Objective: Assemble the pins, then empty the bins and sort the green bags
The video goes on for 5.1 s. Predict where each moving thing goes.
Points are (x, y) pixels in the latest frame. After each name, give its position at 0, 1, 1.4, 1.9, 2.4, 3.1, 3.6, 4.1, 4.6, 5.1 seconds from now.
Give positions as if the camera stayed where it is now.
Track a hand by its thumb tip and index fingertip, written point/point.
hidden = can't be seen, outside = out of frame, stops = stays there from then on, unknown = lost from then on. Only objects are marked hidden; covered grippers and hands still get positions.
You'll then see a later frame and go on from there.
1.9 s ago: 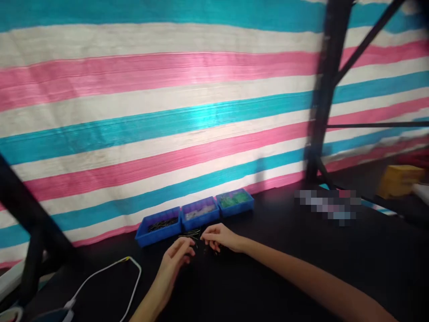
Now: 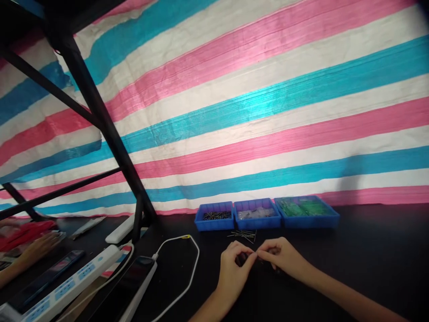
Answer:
small dark pin: (257, 253) (205, 218) hidden hidden hidden hidden hidden hidden hidden hidden
small dark pin: hidden hidden hidden hidden hidden (253, 258) (261, 259) (253, 253) stops
left hand: (256, 253)/(257, 259) (209, 221)/(208, 214) (227, 237)/(231, 225) (247, 253)/(244, 246) (248, 257)/(242, 254) (258, 264)/(251, 262) (258, 263)/(262, 258) (252, 256)/(252, 253) (256, 255)/(253, 254) (257, 258)/(256, 255)
right hand: (256, 254)/(258, 260) (257, 248)/(257, 254) (255, 250)/(257, 256) (260, 251)/(258, 254) (258, 258)/(257, 257) (258, 259)/(255, 261) (260, 262)/(256, 262) (258, 258)/(254, 260) (260, 250)/(255, 247) (259, 257)/(254, 253)

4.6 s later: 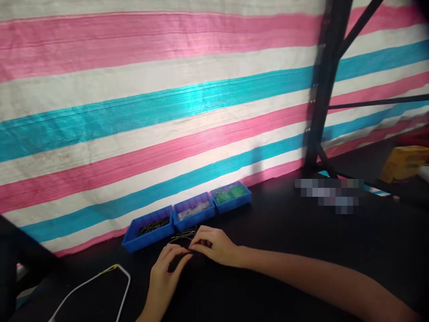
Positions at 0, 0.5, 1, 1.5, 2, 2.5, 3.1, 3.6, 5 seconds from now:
small dark pin: (190, 250) (190, 253) (147, 241) hidden hidden hidden hidden hidden hidden
left hand: (190, 255)/(189, 255) (192, 257)/(191, 255) (152, 242)/(149, 239) (143, 241)/(141, 229) (132, 242)/(145, 246) (146, 249)/(146, 263) (162, 253)/(171, 254) (152, 249)/(167, 242) (153, 251)/(167, 244)
right hand: (193, 249)/(190, 248) (192, 257)/(189, 254) (196, 252)/(191, 254) (195, 255)/(192, 259) (193, 254)/(191, 257) (196, 259)/(187, 247) (197, 263)/(182, 244) (197, 261)/(181, 257) (195, 269)/(183, 273)

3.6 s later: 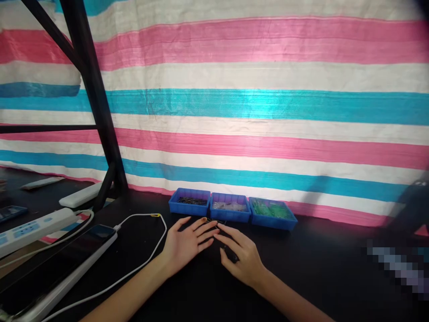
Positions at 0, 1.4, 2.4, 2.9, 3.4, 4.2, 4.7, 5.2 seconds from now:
left hand: (194, 217)/(206, 218) (195, 219)/(206, 220) (205, 238)/(209, 226) (206, 242)/(213, 237) (210, 245)/(215, 233) (208, 240)/(210, 226) (205, 239)/(208, 230) (205, 238)/(207, 236)
right hand: (226, 251)/(215, 238) (222, 256)/(212, 252) stops

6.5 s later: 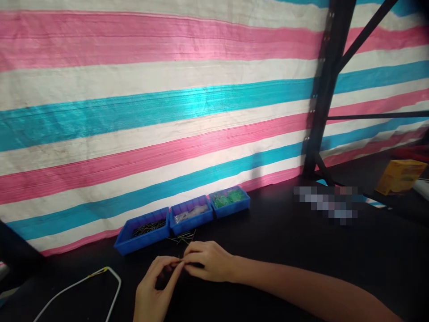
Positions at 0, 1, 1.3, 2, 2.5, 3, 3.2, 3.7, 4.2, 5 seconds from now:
small dark pin: (183, 262) (180, 259) (181, 263) (183, 262) (133, 247) hidden hidden hidden hidden hidden
left hand: (182, 266)/(178, 264) (176, 261)/(179, 262) (179, 262)/(181, 265) (184, 264)/(185, 265) (135, 245)/(139, 244) (133, 252)/(135, 239) (134, 255)/(132, 235) (176, 275)/(180, 253) (182, 275)/(182, 250) (181, 271)/(184, 249)
right hand: (187, 270)/(182, 266) (185, 263)/(187, 256) (185, 269)/(185, 265) (188, 261)/(185, 261) (189, 263)/(185, 266) (188, 266)/(185, 270) (188, 266)/(185, 270) (193, 256)/(185, 245) (188, 268)/(182, 248) (189, 264)/(182, 245)

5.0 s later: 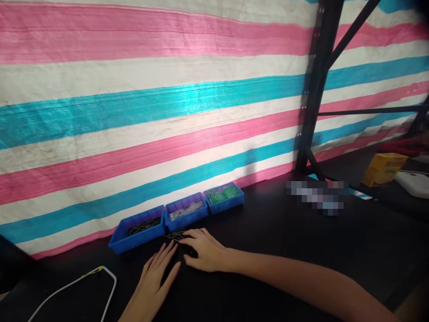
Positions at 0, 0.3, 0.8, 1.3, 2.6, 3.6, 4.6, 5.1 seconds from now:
small dark pin: hidden hidden (182, 245) (182, 246) (181, 246) (177, 256) stops
right hand: (184, 259)/(177, 242) (186, 251)/(179, 244) (188, 250)/(182, 248) (189, 246)/(184, 247) (185, 250)/(179, 249) (181, 261)/(178, 255) (180, 263)/(180, 258) (181, 262)/(181, 260)

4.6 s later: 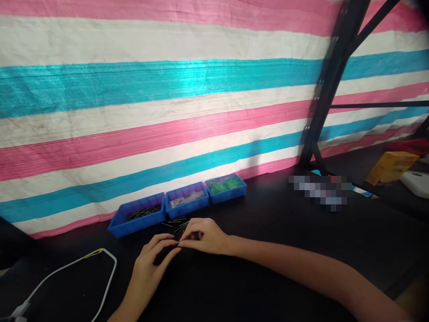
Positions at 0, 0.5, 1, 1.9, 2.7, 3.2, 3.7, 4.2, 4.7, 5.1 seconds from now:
small dark pin: (178, 245) (177, 245) (124, 227) hidden hidden hidden hidden hidden hidden hidden
thin metal pin: hidden hidden (185, 239) (185, 239) (185, 239) (185, 239) (180, 230) (179, 234) stops
left hand: (178, 250)/(178, 244) (174, 246)/(177, 244) (125, 230)/(128, 224) (100, 231)/(111, 240) (127, 237)/(126, 260) (173, 264)/(182, 250) unknown
right hand: (181, 249)/(181, 244) (181, 248)/(181, 246) (182, 239)/(183, 245) (180, 241)/(184, 247) (181, 234)/(182, 238) (185, 229)/(183, 228) (184, 240)/(184, 228) (186, 239)/(181, 233) (188, 237)/(184, 235) (186, 233)/(183, 232)

